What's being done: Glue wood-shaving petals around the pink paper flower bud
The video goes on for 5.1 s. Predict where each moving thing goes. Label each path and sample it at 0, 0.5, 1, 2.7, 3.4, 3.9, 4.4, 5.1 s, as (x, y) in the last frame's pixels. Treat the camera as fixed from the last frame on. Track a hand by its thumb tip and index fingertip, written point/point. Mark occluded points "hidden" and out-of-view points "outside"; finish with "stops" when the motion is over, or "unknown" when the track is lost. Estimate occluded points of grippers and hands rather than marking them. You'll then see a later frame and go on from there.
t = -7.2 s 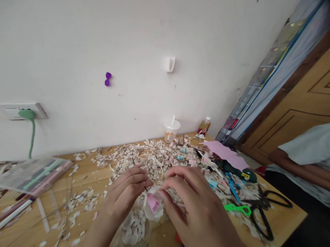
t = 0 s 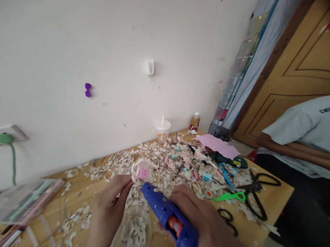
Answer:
pink paper flower with pale petals on a stem: (142, 172) (144, 171) (141, 170) (106, 161) (112, 162) (123, 162) (117, 162) (116, 161)
blue hot glue gun: (168, 213) (169, 214) (168, 211) (161, 244) stops
left hand: (131, 181)/(134, 185) (132, 182)/(137, 183) (130, 182)/(133, 186) (103, 178)/(107, 170) (109, 178)/(114, 173) (118, 177)/(124, 176) (114, 178)/(120, 174) (114, 177)/(119, 177)
right hand: (168, 216)/(168, 215) (173, 217)/(170, 215) (171, 214)/(171, 217) outside/(131, 239) (141, 222)/(140, 224) (130, 238)/(133, 229) unknown

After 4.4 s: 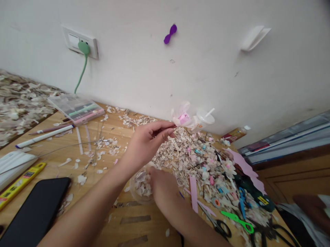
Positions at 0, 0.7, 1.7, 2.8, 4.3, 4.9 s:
pink paper flower with pale petals on a stem: (184, 117) (181, 116) (181, 115) (178, 128) (187, 142) (189, 145)
thin pale wood-shaving petal: hidden hidden hidden (179, 168) (215, 151) (217, 154)
left hand: (173, 129)/(178, 130) (172, 129)/(175, 132) (173, 128)/(175, 130) (173, 132)/(172, 137) (184, 149)/(185, 150) (183, 149)/(185, 154)

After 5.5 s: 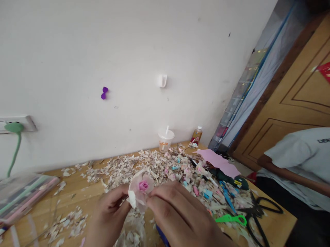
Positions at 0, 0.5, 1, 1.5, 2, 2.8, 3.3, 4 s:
pink paper flower with pale petals on a stem: (142, 187) (138, 190) (124, 167) (129, 166) (127, 167) (130, 185) (131, 199) (133, 240)
thin pale wood-shaving petal: hidden hidden hidden hidden hidden (150, 199) (149, 205) (142, 217)
left hand: (137, 194)/(140, 197) (129, 195)/(135, 197) (126, 179)/(125, 180) (129, 182)/(128, 183) (128, 182)/(128, 184) (129, 190)/(131, 190) unknown
right hand: (157, 205)/(144, 203) (165, 206)/(152, 199) unknown

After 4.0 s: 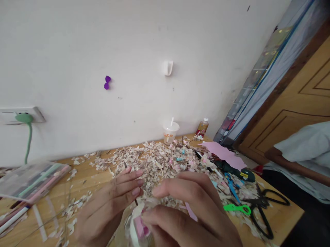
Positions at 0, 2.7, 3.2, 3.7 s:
pink paper flower with pale petals on a stem: (141, 225) (135, 174) (145, 178) (135, 159)
left hand: (117, 209)/(142, 194) (129, 172)/(132, 174) (131, 176)/(139, 178) (143, 169)/(140, 168)

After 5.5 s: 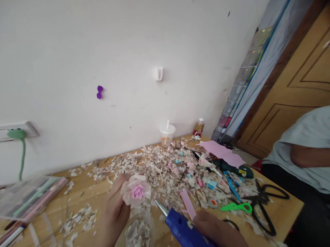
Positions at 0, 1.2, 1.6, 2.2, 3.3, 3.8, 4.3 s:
pink paper flower with pale petals on a stem: (137, 191) (133, 175) (113, 168) (109, 169) (127, 183) (134, 181) (130, 181)
blue hot glue gun: hidden (176, 188) (306, 236) (198, 209) hidden (155, 223) (169, 207)
left hand: (132, 192)/(145, 180) (141, 180)/(145, 181) (128, 174)/(131, 167) (127, 175)/(129, 167) (134, 186)/(135, 189) (137, 188)/(138, 197) (133, 184)/(138, 193)

